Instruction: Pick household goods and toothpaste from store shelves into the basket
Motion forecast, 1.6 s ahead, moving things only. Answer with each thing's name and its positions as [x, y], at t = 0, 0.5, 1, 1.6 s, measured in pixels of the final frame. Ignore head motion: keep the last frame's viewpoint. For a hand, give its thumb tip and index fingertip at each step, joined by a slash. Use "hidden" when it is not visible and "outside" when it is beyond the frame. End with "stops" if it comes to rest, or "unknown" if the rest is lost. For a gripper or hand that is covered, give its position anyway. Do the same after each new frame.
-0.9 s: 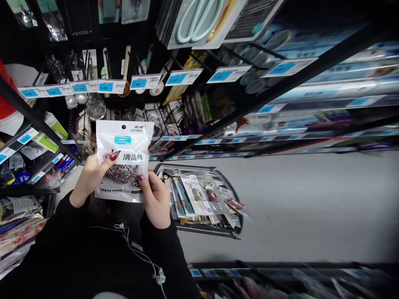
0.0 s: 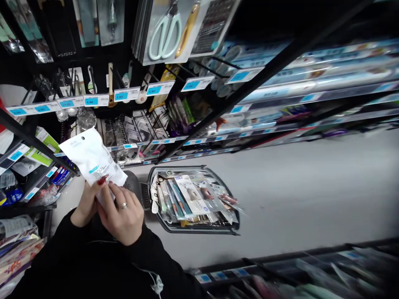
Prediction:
white steel scourer packet: [94, 162] [99, 168] [103, 170] [103, 168]
left hand: [108, 179]/[106, 170] [98, 176]/[99, 163] [100, 174]/[101, 165] [101, 182]/[105, 164]
right hand: [102, 195]/[102, 180] [127, 179]/[125, 173] [129, 181]/[128, 176] [131, 185]/[130, 179]

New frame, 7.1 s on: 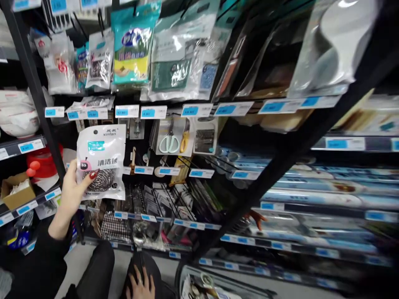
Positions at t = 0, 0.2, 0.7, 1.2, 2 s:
white steel scourer packet: [102, 162] [112, 191] [118, 206] [93, 207] [97, 209]
left hand: [94, 171]/[89, 161] [106, 198]/[100, 187] [106, 202]/[106, 196] [101, 212]/[108, 211] [104, 203]/[110, 210]

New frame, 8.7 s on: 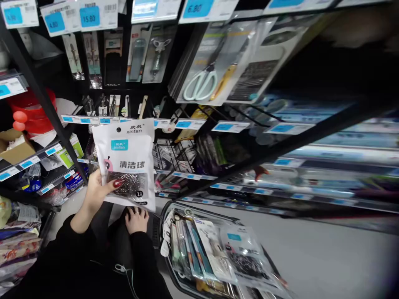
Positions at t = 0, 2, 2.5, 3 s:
white steel scourer packet: [127, 164] [282, 264] [279, 263] [276, 258]
left hand: [122, 181]/[119, 169] [136, 227]/[134, 222] [134, 225]/[133, 221] [133, 223]/[132, 219]
right hand: [128, 214]/[128, 208] [302, 282]/[309, 285] [307, 281]/[314, 288] [343, 285]/[344, 288]

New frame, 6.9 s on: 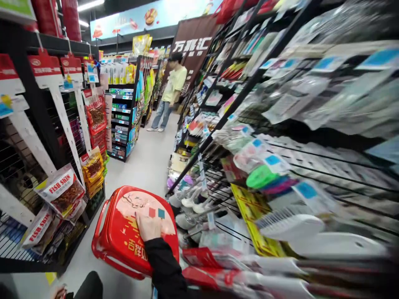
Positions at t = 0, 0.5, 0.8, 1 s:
red plastic stool with printed seat: [138, 228] [155, 159] [159, 146] [158, 139]
right hand: [138, 213]/[140, 219] [149, 164]/[152, 169] [154, 152]/[157, 156] [152, 146]/[156, 150]

